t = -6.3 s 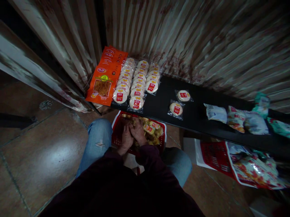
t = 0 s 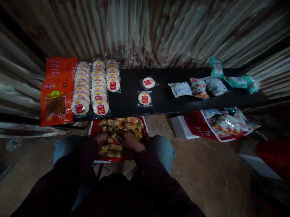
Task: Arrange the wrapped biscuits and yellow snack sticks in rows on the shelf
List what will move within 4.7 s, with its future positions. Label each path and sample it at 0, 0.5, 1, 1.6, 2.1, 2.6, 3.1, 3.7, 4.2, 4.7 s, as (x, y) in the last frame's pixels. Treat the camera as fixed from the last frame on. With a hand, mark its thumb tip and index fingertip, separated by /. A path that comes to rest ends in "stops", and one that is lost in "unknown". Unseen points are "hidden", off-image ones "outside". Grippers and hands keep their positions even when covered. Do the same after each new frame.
round wrapped biscuit with red label: hidden hidden hidden hidden hidden hidden (110, 133) (108, 134) (108, 134) (111, 139)
round wrapped biscuit with red label: hidden hidden hidden hidden hidden hidden (133, 125) (123, 129) stops
pile of yellow wrapped snack sticks: (117, 136) (118, 145) (116, 153) (121, 162) (123, 149) (123, 155) (126, 154) (125, 159) (120, 179) (106, 214)
right hand: (118, 137)/(116, 134) (118, 141)/(117, 133) (122, 137)/(122, 132) (110, 149)/(110, 133) (110, 150)/(106, 146) (134, 129)/(140, 121) (123, 134)/(126, 127) (117, 136)/(117, 133) (123, 135)/(123, 129) (120, 138)/(118, 134)

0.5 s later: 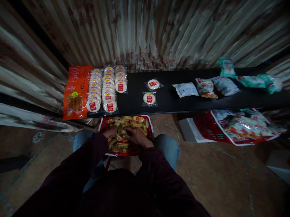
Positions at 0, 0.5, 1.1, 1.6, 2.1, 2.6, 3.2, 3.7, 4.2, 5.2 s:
round wrapped biscuit with red label: hidden hidden hidden hidden hidden (117, 131) (116, 130) (115, 130) (118, 135) (125, 137)
round wrapped biscuit with red label: hidden hidden hidden hidden hidden (138, 124) (129, 127) (129, 127) (129, 127) hidden
pile of yellow wrapped snack sticks: (124, 133) (122, 138) (126, 143) (129, 138) (128, 141) (131, 141) (129, 143) (125, 151) (114, 172) (114, 172)
left hand: (117, 137)/(118, 135) (114, 132)/(113, 130) (111, 130)/(112, 126) (111, 136)/(112, 135) unknown
right hand: (124, 136)/(124, 130) (128, 134)/(129, 129) (117, 144)/(118, 130) (117, 145)/(114, 140) (140, 127)/(145, 120) (129, 131)/(132, 126) (124, 133)/(124, 130) (129, 131)/(129, 127) (126, 134)/(124, 131) (130, 133)/(129, 132)

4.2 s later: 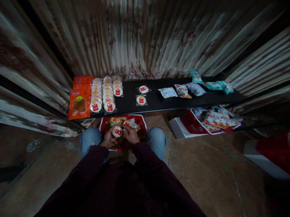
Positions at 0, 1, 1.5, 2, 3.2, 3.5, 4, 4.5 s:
round wrapped biscuit with red label: (117, 131) (124, 131) (122, 127) (127, 126) (122, 126) (123, 126) (127, 126) (127, 122)
left hand: (114, 127)/(115, 128) (121, 126)/(119, 126) (118, 121)/(117, 123) (121, 126)/(120, 125) (118, 125)/(121, 122) (120, 125)/(123, 124) (126, 131)/(124, 124) (125, 128)/(124, 120)
right hand: (124, 130)/(123, 127) (127, 127)/(126, 127) (125, 131)/(125, 126) (129, 129)/(129, 125) (129, 132)/(126, 128) (125, 133)/(127, 126) (131, 128)/(129, 125) (131, 124)/(131, 121)

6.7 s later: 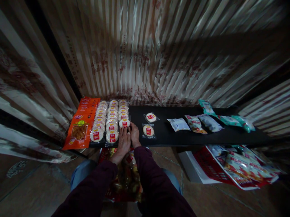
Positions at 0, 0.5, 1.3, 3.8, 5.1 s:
round wrapped biscuit with red label: hidden hidden hidden (135, 163) (134, 182)
left hand: (130, 133)/(128, 127) (128, 131)/(127, 126) (128, 132)/(128, 126) (122, 167)/(124, 160) (131, 167)/(130, 166)
right hand: (129, 127)/(128, 123) (129, 126)/(130, 121) (130, 128)/(131, 122) (139, 158)/(138, 153) (139, 167)/(135, 170)

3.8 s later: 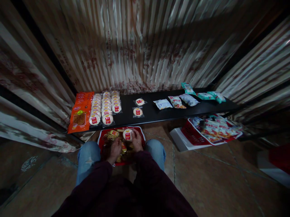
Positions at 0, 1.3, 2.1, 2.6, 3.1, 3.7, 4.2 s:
round wrapped biscuit with red label: (128, 135) (127, 145) (123, 139) stops
left hand: (119, 141)/(120, 138) (125, 137)/(125, 138) (120, 134)/(120, 135) (121, 137)/(117, 135) (118, 134)/(122, 136) (115, 137)/(118, 136) (118, 136)/(121, 136)
right hand: (132, 132)/(131, 130) (131, 136)/(129, 140) (128, 139)/(127, 140) (128, 140)/(126, 137) (126, 143)/(124, 139) (127, 141)/(126, 137) (127, 142)/(126, 139)

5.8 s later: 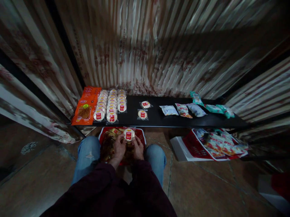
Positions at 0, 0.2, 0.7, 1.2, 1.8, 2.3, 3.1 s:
round wrapped biscuit with red label: (129, 134) (129, 135) (128, 133) (128, 126) (127, 118) (126, 114) (124, 111)
left hand: (125, 139)/(124, 136) (125, 140)/(124, 136) (123, 138)/(123, 134) (121, 132)/(124, 127) (122, 127)/(124, 120) (124, 123)/(124, 115) (123, 120)/(122, 113)
right hand: (133, 138)/(132, 135) (133, 138)/(132, 135) (131, 137)/(132, 133) (132, 129)/(132, 126) (131, 121)/(131, 118) (130, 117)/(130, 114) (129, 114)/(128, 111)

